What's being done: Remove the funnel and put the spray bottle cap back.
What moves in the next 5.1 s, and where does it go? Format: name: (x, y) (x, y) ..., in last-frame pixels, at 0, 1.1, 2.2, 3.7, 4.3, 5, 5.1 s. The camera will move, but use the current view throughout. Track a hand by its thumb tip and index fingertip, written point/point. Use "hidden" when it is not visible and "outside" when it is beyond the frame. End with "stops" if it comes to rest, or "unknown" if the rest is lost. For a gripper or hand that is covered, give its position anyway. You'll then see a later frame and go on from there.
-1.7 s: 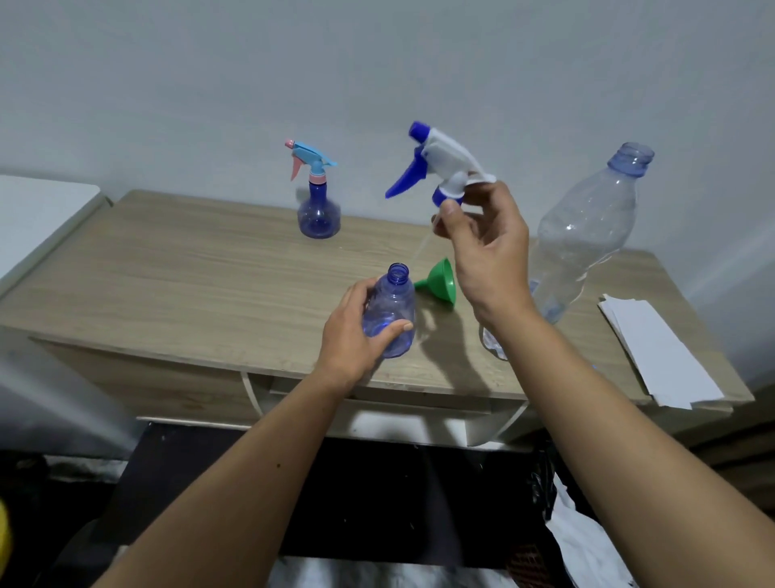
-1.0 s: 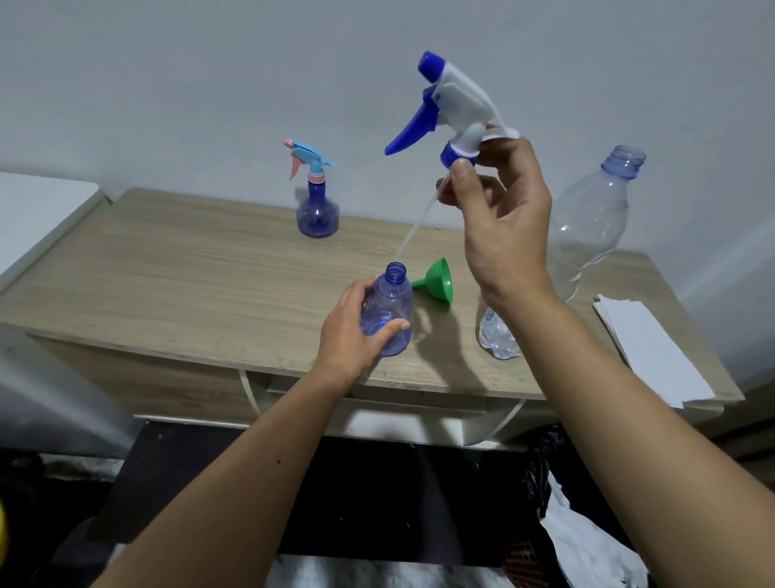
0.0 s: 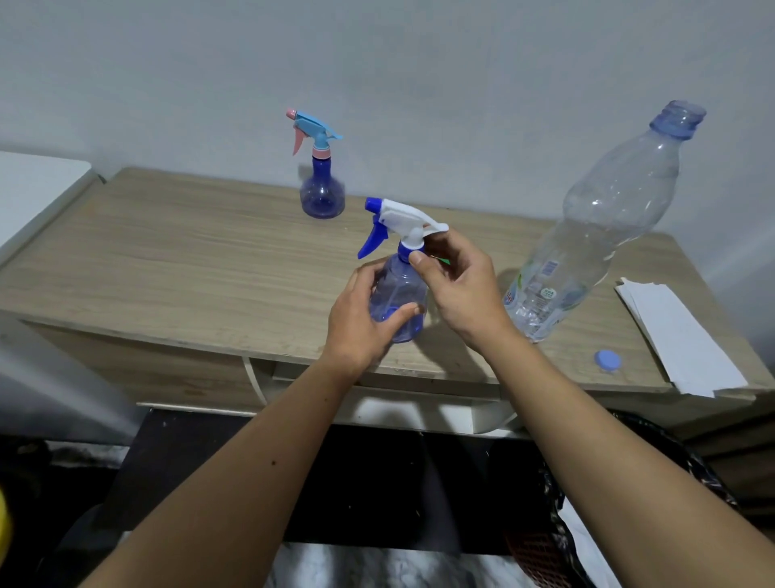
white and blue spray head: (402, 222) (423, 221) stops
left hand: (417, 307)/(390, 263) (418, 306)/(394, 266) (421, 309)/(396, 269) (420, 309)/(396, 269) (423, 312)/(397, 265) (322, 320)/(295, 275) (306, 321)/(275, 278)
right hand: (415, 258)/(415, 239) (403, 262)/(423, 249) (408, 267)/(425, 245) (414, 264)/(414, 246) (419, 264)/(428, 238) (399, 266)/(429, 219) (397, 269)/(423, 225)

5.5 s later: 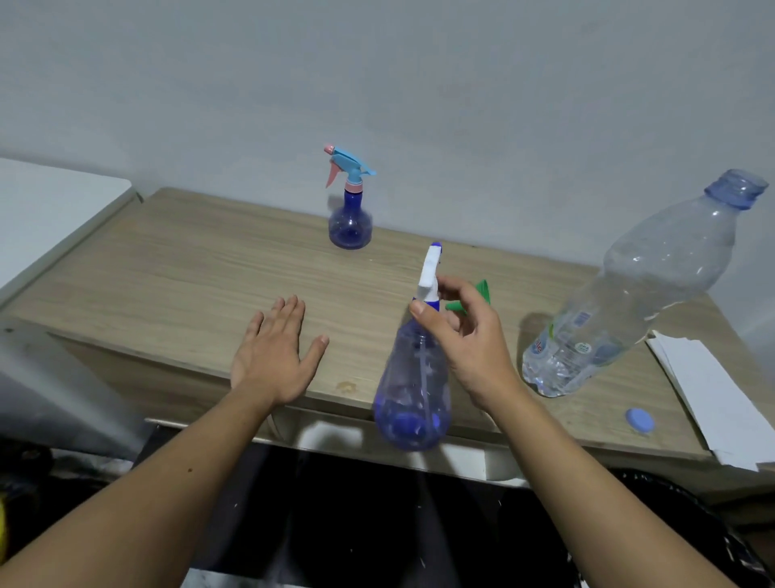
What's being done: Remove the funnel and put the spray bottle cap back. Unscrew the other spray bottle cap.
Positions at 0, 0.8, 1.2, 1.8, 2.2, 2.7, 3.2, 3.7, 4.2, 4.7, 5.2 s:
white and blue spray head: (430, 274) (392, 327) (389, 326) (399, 319) (425, 267) (423, 205) (432, 167) (422, 158) (429, 156) stops
tall blue spray bottle body: (414, 386) (409, 434) (412, 437) (414, 429) (402, 368) (419, 309) (419, 251) (412, 223) (419, 221) stops
left hand: (321, 332)/(297, 296) (320, 330)/(297, 295) (320, 331)/(297, 296) (320, 333)/(297, 298) (324, 334)/(299, 301) (410, 341)/(395, 279) (424, 283)/(401, 244) (425, 248)/(394, 221) (431, 247)/(401, 221) (409, 254)/(381, 224) (363, 240)/(328, 205)
right hand: (414, 305)/(426, 284) (385, 343)/(389, 351) (382, 347)/(384, 342) (389, 345)/(399, 327) (406, 304)/(420, 281) (417, 245)/(423, 238) (427, 202)/(431, 197) (418, 187)/(431, 184) (427, 189)/(438, 179) (428, 198)/(455, 181) (354, 206)/(374, 187)

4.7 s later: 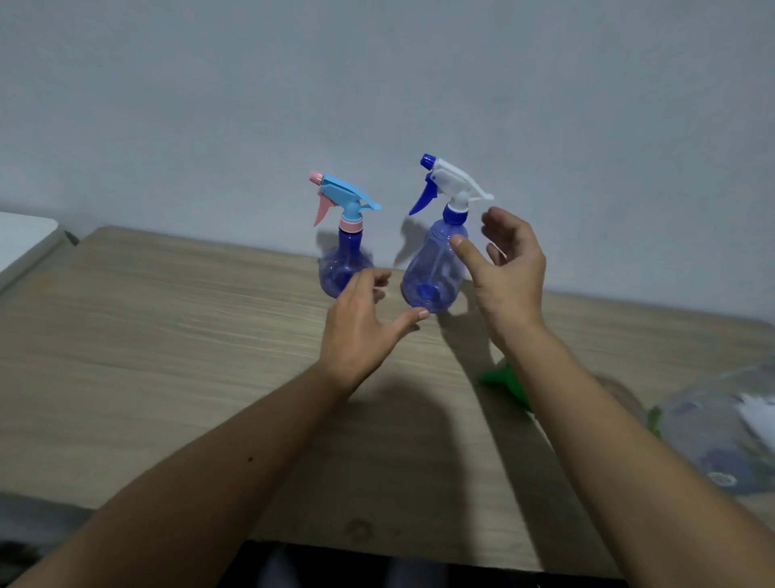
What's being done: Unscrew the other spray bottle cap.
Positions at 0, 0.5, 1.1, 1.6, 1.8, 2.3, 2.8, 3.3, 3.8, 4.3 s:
round blue spray bottle body: (344, 267) (344, 267) (340, 271) (391, 348) (425, 411) (459, 487) (455, 480) (450, 473) stops
light blue and pink spray head: (344, 195) (344, 195) (340, 197) (401, 267) (442, 334) (506, 435) (521, 461) (536, 477) (542, 489) (546, 485)
left hand: (429, 313)/(388, 271) (366, 294)/(316, 248) (362, 293)/(323, 246) (418, 385)/(369, 320) (455, 463)/(400, 379) (495, 554)/(447, 446) (495, 547)/(444, 445) (486, 540)/(442, 443) (498, 550)/(445, 440) (491, 541)/(443, 442)
right hand: (453, 240)/(486, 215) (353, 254)/(377, 225) (344, 247)/(359, 226) (399, 325)/(416, 300) (437, 399)/(453, 366) (484, 489)/(504, 449) (494, 465)/(502, 448) (504, 462)/(505, 442) (508, 469)/(510, 433) (497, 468)/(511, 427)

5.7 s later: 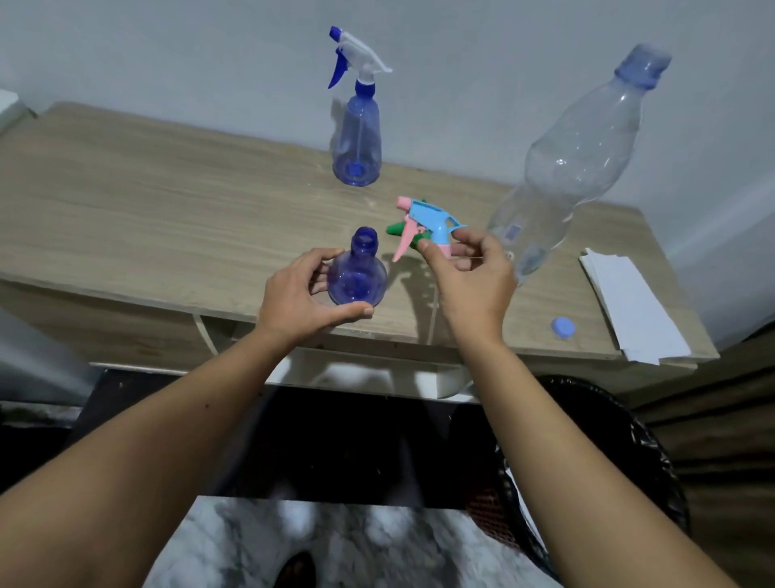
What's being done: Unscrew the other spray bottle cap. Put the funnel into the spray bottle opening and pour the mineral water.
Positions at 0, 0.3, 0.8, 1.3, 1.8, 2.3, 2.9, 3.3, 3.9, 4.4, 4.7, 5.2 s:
light blue and pink spray head: (429, 222) (421, 278) (414, 282) stops
green funnel: (409, 233) (409, 233) (409, 233) (414, 226) (414, 203) (389, 202) (367, 210) stops
large clear water bottle: (563, 176) (563, 176) (563, 176) (563, 176) (563, 176) (563, 176) (563, 176) (563, 176) (563, 176) (549, 187) (550, 187) (491, 162)
right hand: (424, 241)/(452, 235) (415, 287)/(433, 290) (406, 287)/(430, 292) (400, 238)/(428, 220) (416, 221)/(420, 216) (410, 228)/(407, 216) (390, 235)/(381, 227) (388, 242)/(385, 228) (492, 218)/(569, 205) (476, 243)/(596, 192) (481, 238)/(580, 195) (468, 235)/(537, 134)

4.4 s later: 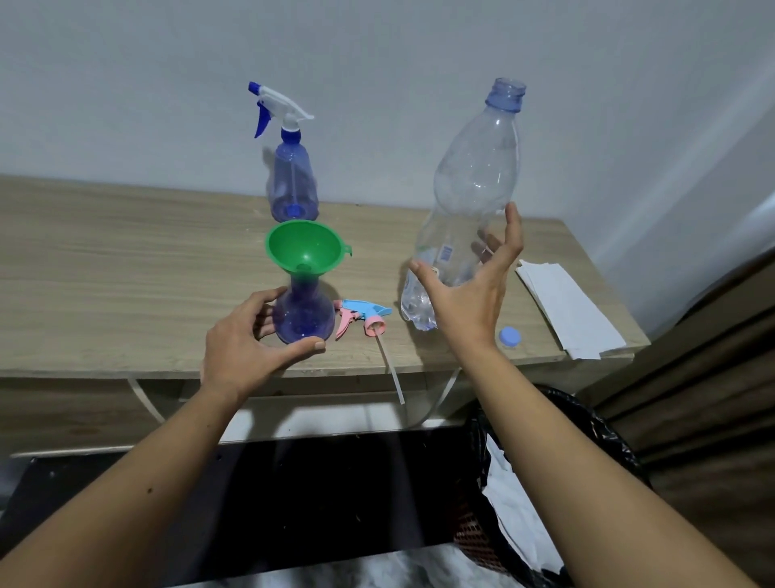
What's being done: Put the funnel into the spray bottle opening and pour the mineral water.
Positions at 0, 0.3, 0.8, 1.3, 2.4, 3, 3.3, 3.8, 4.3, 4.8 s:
large clear water bottle: (466, 209) (468, 208) (408, 191) (411, 220) (456, 237) (460, 232) (464, 228) (468, 222) (460, 237) (454, 216)
right hand: (412, 266)/(507, 208) (415, 262)/(497, 212) (399, 260)/(445, 163) (441, 285)/(430, 193) (482, 273)/(450, 198) (488, 261)/(449, 192) (492, 256)/(452, 190) (500, 246)/(456, 184) (485, 270)/(456, 199) (449, 281)/(477, 198)

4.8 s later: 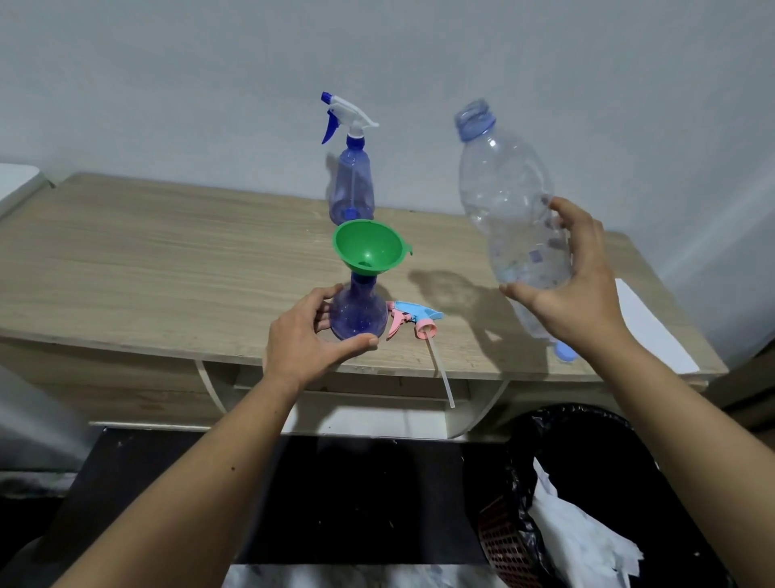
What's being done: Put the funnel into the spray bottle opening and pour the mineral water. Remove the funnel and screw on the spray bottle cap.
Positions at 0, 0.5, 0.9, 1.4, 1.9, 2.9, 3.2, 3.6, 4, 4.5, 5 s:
light blue and pink spray head: (415, 314) (415, 314) (415, 314) (415, 314) (415, 314) (415, 314) (415, 314) (415, 314) (414, 313) (418, 304) (396, 176)
green funnel: (368, 246) (368, 246) (368, 246) (368, 246) (367, 247) (413, 248) (405, 263) stops
large clear water bottle: (518, 221) (541, 213) (542, 213) (547, 209) stops
right hand: (508, 287)/(544, 203) (488, 270)/(564, 211) (489, 275)/(558, 227) (501, 269)/(592, 242) (388, 279)/(389, 249) (425, 263)/(429, 262) (421, 276)/(424, 273) (420, 279)/(428, 267) (419, 317)/(432, 309) (421, 316)/(429, 310) (409, 208)/(420, 187)

